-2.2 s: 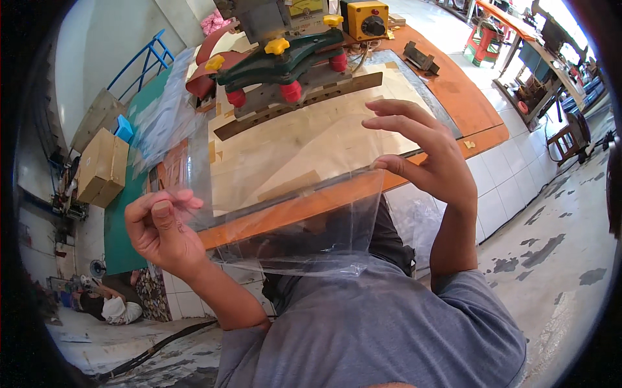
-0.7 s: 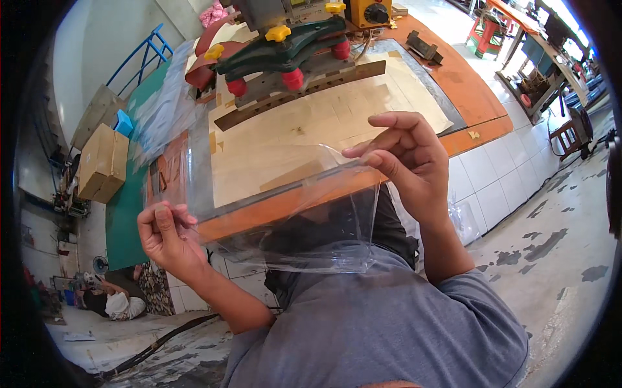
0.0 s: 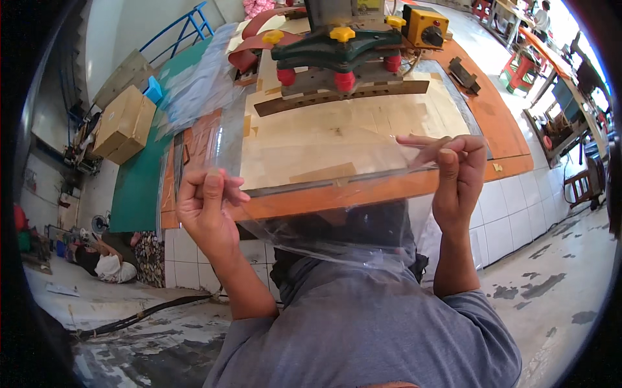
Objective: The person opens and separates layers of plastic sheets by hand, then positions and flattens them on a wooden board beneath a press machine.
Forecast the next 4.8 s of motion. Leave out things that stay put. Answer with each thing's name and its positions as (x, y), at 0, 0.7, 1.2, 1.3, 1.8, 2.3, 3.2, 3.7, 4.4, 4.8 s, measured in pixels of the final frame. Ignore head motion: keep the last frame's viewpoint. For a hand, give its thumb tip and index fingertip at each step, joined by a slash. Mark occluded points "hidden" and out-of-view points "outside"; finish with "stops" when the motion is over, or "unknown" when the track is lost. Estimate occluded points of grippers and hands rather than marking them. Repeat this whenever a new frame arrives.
clear plastic sheet bag: (328, 199) (349, 210) (358, 208) (364, 208) (385, 229) (384, 220) (379, 212) (384, 179) (386, 167) (384, 167)
left hand: (209, 172)/(216, 174) (240, 163)/(245, 169) (250, 161)/(254, 166) (258, 160)/(259, 165) (277, 189)/(278, 194) (278, 182)/(273, 180) (304, 159)/(300, 154) (318, 131)/(314, 129) (319, 124)/(317, 121) (313, 130)/(313, 123)
right hand: (448, 150)/(447, 148) (462, 137)/(453, 138) (472, 137)/(463, 144) (475, 137)/(467, 145) (494, 163)/(487, 172) (493, 163)/(488, 171) (450, 149)/(452, 162) (422, 109)/(428, 120) (413, 108)/(421, 108) (414, 111)/(419, 109)

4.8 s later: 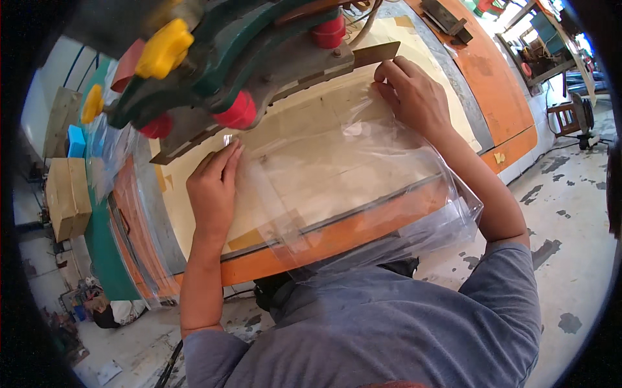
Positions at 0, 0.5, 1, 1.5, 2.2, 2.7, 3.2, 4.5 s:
left hand: (237, 154)/(234, 143) (233, 157)/(230, 145) (224, 159)/(221, 150) (221, 165)/(217, 155) (234, 151)/(228, 142) (233, 147)/(228, 137) (239, 148)/(232, 141) (241, 154)/(233, 143)
right hand: (378, 83)/(385, 79) (389, 101)/(383, 89) (378, 99)/(368, 84) (376, 100)/(369, 87) (384, 92)/(376, 80) (385, 88)/(375, 75) (389, 87)/(379, 74) (390, 85)/(379, 73)

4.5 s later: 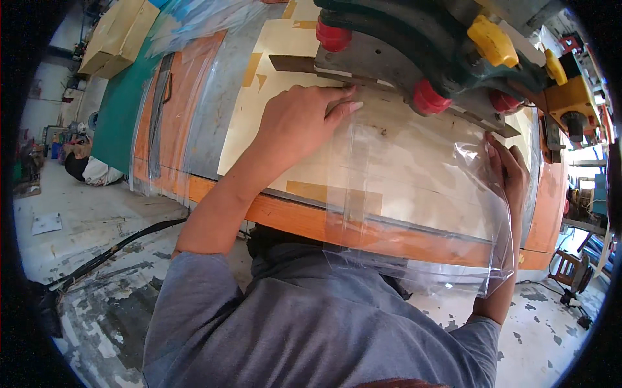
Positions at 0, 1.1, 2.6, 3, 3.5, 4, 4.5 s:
left hand: (356, 110)/(348, 93) (340, 152)/(344, 127) (340, 161)/(341, 131) (341, 163)/(343, 131) (338, 161)/(340, 129) stops
right hand: (492, 150)/(491, 135) (491, 156)/(488, 147) stops

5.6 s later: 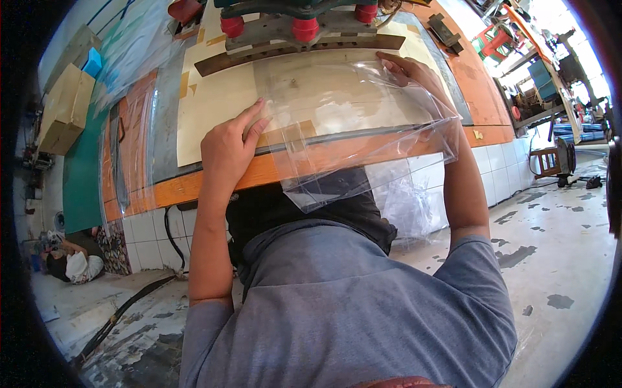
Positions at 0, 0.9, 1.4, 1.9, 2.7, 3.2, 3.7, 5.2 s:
left hand: (267, 120)/(261, 104) (266, 119)/(261, 100) (266, 120)/(262, 100) (266, 120)/(261, 105) (265, 119)/(260, 105) (262, 118)/(251, 104) (269, 118)/(260, 103) (250, 119)/(241, 124)
right hand: (388, 69)/(383, 56) (385, 67)/(384, 57) (394, 73)/(388, 63) (395, 76)/(388, 65) (392, 67)/(388, 59) (395, 64)/(399, 64) (402, 66)/(403, 65) (410, 66)/(409, 61)

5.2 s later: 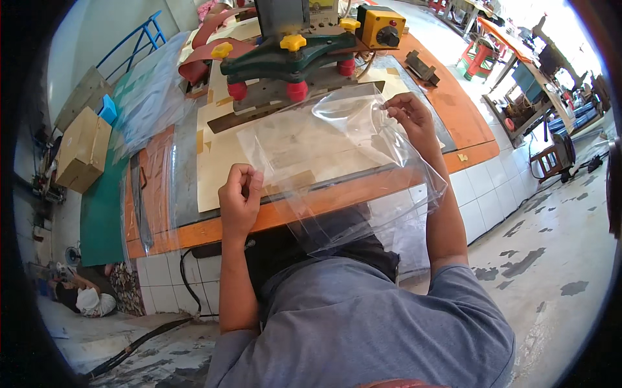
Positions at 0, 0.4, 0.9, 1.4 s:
left hand: (260, 172)/(253, 176) (254, 177)/(248, 181) stops
right hand: (391, 109)/(389, 105) (394, 112)/(389, 95) (411, 120)/(409, 110) (412, 120)/(410, 112)

